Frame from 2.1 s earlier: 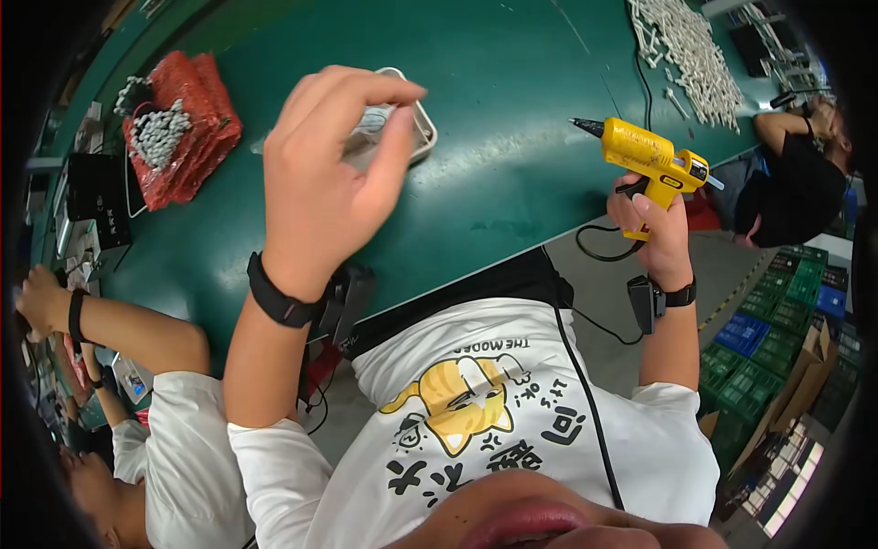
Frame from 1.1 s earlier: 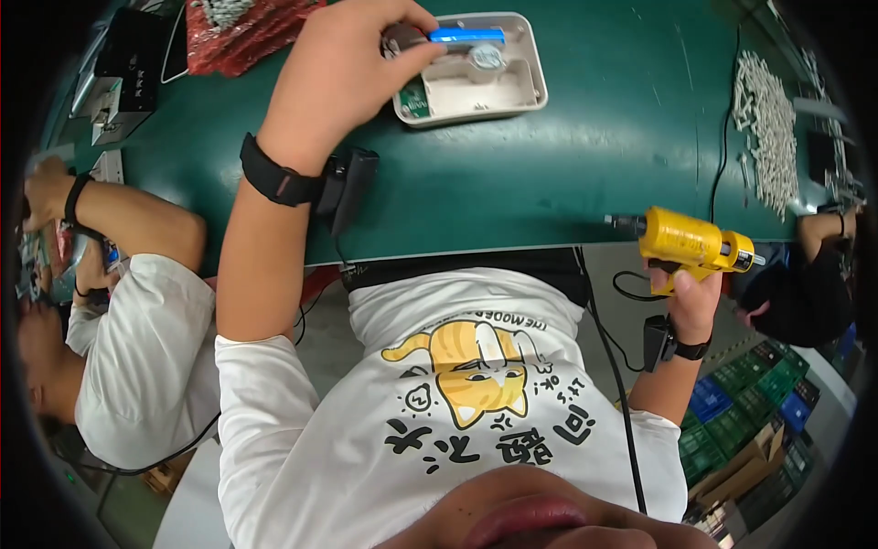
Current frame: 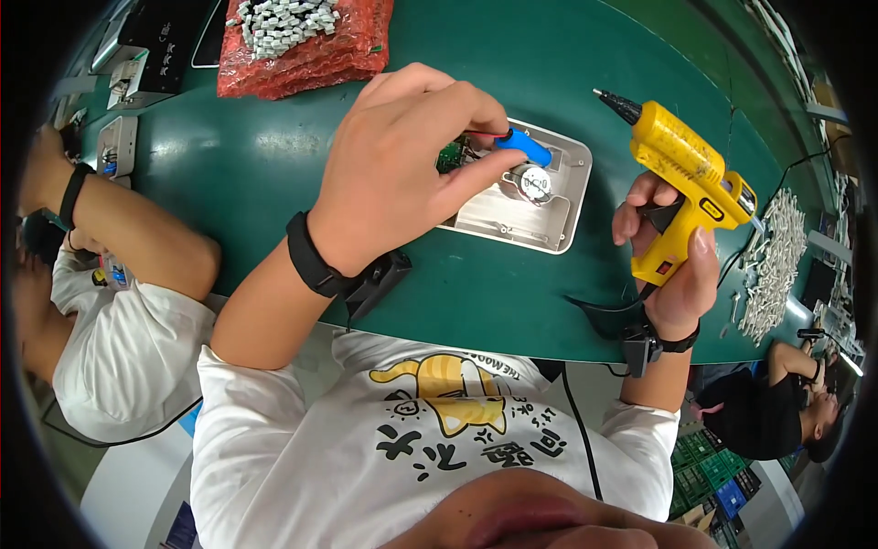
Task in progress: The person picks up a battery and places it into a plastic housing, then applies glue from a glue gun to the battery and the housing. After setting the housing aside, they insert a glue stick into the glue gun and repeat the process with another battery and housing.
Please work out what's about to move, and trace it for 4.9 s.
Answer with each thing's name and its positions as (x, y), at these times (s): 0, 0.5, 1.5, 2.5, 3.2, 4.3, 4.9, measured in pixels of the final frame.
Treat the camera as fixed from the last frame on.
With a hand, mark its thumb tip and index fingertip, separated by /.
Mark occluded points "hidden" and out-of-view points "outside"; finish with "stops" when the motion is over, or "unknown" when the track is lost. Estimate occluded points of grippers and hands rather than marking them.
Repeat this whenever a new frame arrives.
yellow hot glue gun: (689, 178) (742, 434) (713, 498) (636, 179) (643, 209) (703, 383) (718, 326)
white plastic housing: (513, 184) (671, 364) (671, 364) (671, 364) (671, 364) (671, 364) (617, 299)
blue cylindrical battery: (523, 145) (728, 318) (710, 417) (539, 69) (511, 93) (627, 328) (613, 301)
left hand: (506, 156)/(502, 131) (712, 324)/(715, 301) (692, 418)/(703, 401) (517, 95)/(505, 68) (475, 125)/(471, 89) (616, 319)/(617, 305) (605, 267)/(611, 266)
right hand: (706, 236)/(658, 190) (737, 455)/(728, 422) (703, 505)/(707, 484) (602, 223)/(614, 212) (615, 256)/(620, 229) (677, 410)/(683, 390) (685, 348)/(695, 326)

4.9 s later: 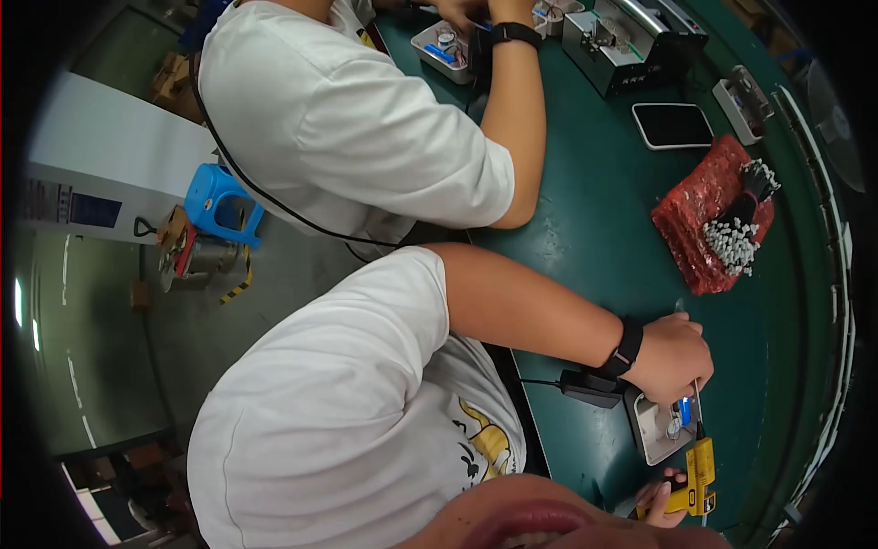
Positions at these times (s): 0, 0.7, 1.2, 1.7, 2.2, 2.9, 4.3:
yellow hot glue gun: (697, 480) (706, 410) (698, 446) (693, 449) (702, 441) (713, 415) (742, 448)
white plastic housing: (664, 419) (654, 351) (654, 374) (654, 365) (651, 362) (649, 363) (786, 319)
blue cylindrical battery: (685, 409) (673, 342) (787, 298) stops
left hand: (680, 391)/(682, 393) (686, 316)/(685, 317) (696, 359)/(694, 356) (699, 355)/(697, 351) (697, 347)/(701, 348) (689, 346)/(705, 350) (709, 319)/(745, 310)
right hand: (668, 485)/(681, 474) (682, 417)/(680, 416) (678, 445)/(672, 453) (671, 446)/(667, 449) (682, 439)/(682, 438) (692, 413)/(690, 413) (733, 464)/(736, 442)

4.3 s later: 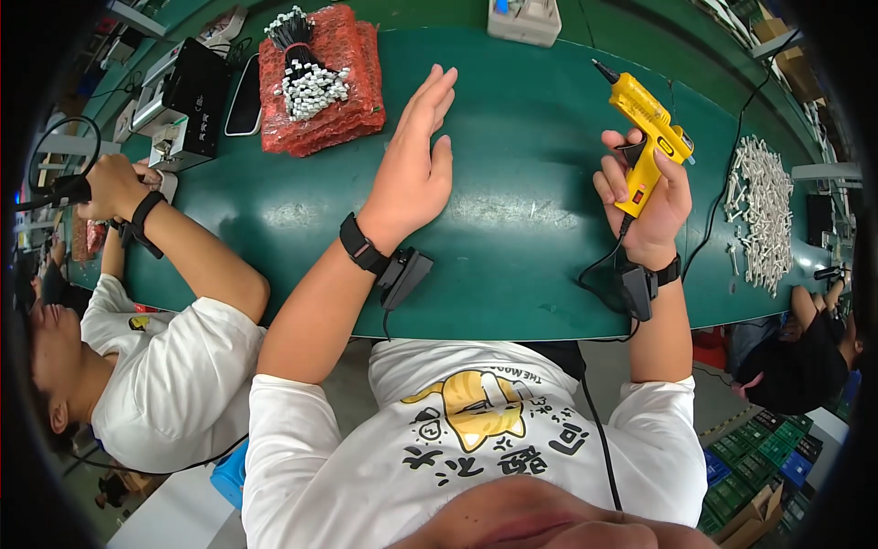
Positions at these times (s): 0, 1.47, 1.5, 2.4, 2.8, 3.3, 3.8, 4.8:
yellow hot glue gun: (649, 132) (652, 132) (651, 132) (695, 157) (689, 158) (681, 147) (675, 160) (554, 277)
white plastic housing: hidden outside outside (520, 89) (461, 142) (461, 142) (388, 165) (427, 298)
blue cylindrical battery: hidden hidden hidden (509, 67) (397, 133) (397, 133) (397, 133) (434, 256)
white plastic housing: hidden outside outside (458, 66) (373, 156) stops
left hand: (447, 137)/(452, 84) outside outside (460, 77)/(474, 84) (414, 117)/(427, 115) (375, 112)/(377, 95) (390, 212)/(384, 211) (408, 274)/(398, 269)
right hand: (663, 152)/(635, 138) (656, 155)/(631, 138) (656, 154)/(630, 138) (696, 174)/(671, 153) (691, 171)/(668, 153) (684, 161)/(660, 141) (678, 176)/(652, 153) (548, 314)/(536, 298)

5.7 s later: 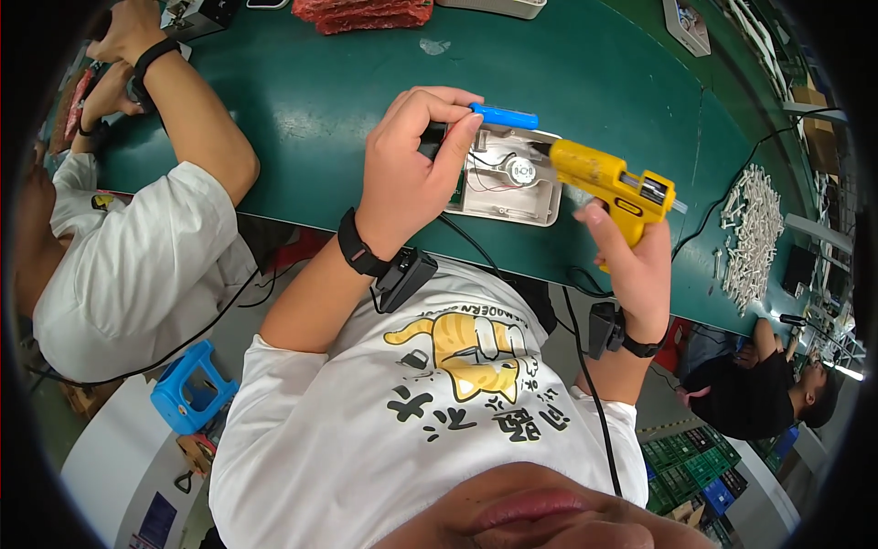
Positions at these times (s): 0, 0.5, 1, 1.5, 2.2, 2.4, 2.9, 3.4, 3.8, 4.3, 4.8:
yellow hot glue gun: (612, 184) (616, 187) (617, 182) (620, 199) (577, 177) (587, 183) (579, 177) (608, 176) (674, 224) (676, 220) (683, 222)
white plastic housing: (501, 176) (501, 176) (510, 174) (510, 170) (518, 173) (519, 175) (513, 171) (524, 174) (604, 102) (710, 10) (710, 10)
blue cylindrical battery: (503, 117) (513, 134) (515, 145) (516, 144) (511, 141) (511, 141) (511, 141) (511, 141) (591, 73) outside outside
left hand: (474, 121)/(465, 119) (489, 137)/(482, 137) (488, 143)/(478, 140) (487, 137)/(503, 122) (475, 148)/(507, 123) (478, 149)/(510, 126) (472, 150)/(505, 123) (471, 146)/(502, 117) (558, 72)/(565, 59) outside outside
right hand: (582, 214)/(583, 198) (595, 205)/(596, 194) (592, 206)/(594, 193) (595, 221)/(598, 213) (550, 211)/(558, 202) (556, 213)/(564, 200) (554, 205)/(561, 191) (595, 206)/(592, 192) (673, 250)/(650, 229) (672, 243)/(650, 221) (678, 248)/(657, 226)

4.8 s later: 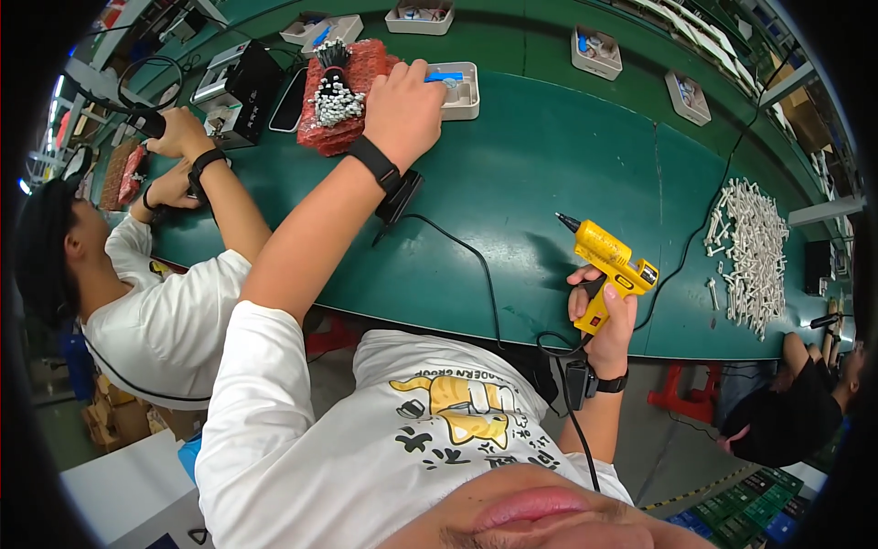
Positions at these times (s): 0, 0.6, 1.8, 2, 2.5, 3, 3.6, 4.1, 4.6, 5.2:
yellow hot glue gun: (612, 264) (614, 265) (622, 273) (614, 279) (596, 274) (473, 242) (510, 248) (521, 258) (521, 245) (526, 256)
white plastic housing: (420, 16) (432, 19) (427, 239) (428, 262) stops
blue cylindrical battery: hidden hidden (449, 243) (438, 241) (443, 233) (422, 208) (421, 222) (430, 239) (436, 240) (442, 237)
left hand: (440, 110)/(431, 99) (411, 37)/(409, 32) (430, 290)/(440, 268) (423, 249)/(427, 225) (420, 235)/(409, 233) (408, 229)/(401, 228) (406, 234)/(397, 234) (418, 240)/(419, 231) (421, 239)/(422, 226) (423, 234)/(431, 222)
right hand: (609, 286)/(591, 274) (613, 284)/(594, 273) (625, 288)/(606, 275) (619, 294)/(601, 281) (597, 292)/(579, 281) (462, 265)/(469, 256) (488, 277)/(495, 269) (500, 276)/(513, 272) (504, 267)/(512, 263) (505, 279)/(514, 275)

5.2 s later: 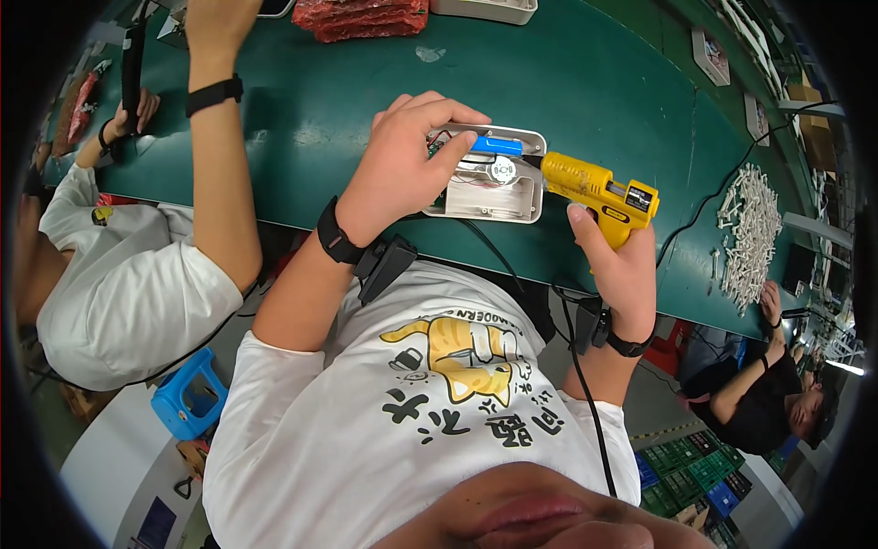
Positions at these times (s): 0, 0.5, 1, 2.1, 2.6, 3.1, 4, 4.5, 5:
yellow hot glue gun: (599, 189) (574, 178) (571, 165) (706, 286) (712, 284) (703, 287) (712, 282) (717, 284) (722, 287)
white plastic housing: (484, 173) (490, 175) (489, 175) (652, 31) (688, 22) stops
blue cylindrical battery: (494, 144) (682, 9) stops
stack of red bubble-wrap bags with wire bundle: (361, 16) (361, 16) (361, 16) (361, 16) outside outside outside stops
left hand: (467, 137)/(480, 123) (458, 153)/(488, 128) (451, 158)/(492, 127) (671, 33)/(659, 5) (526, 31)/outside (508, 30)/outside (536, 32)/(538, 24) (615, 52)/(614, 38) outside
right hand: (573, 213)/(577, 207) (546, 212)/(557, 203) (537, 199)/(548, 194) (697, 294)/(692, 269) (698, 292)/(693, 268) (693, 292)/(689, 268) (701, 285)/(700, 265) unknown

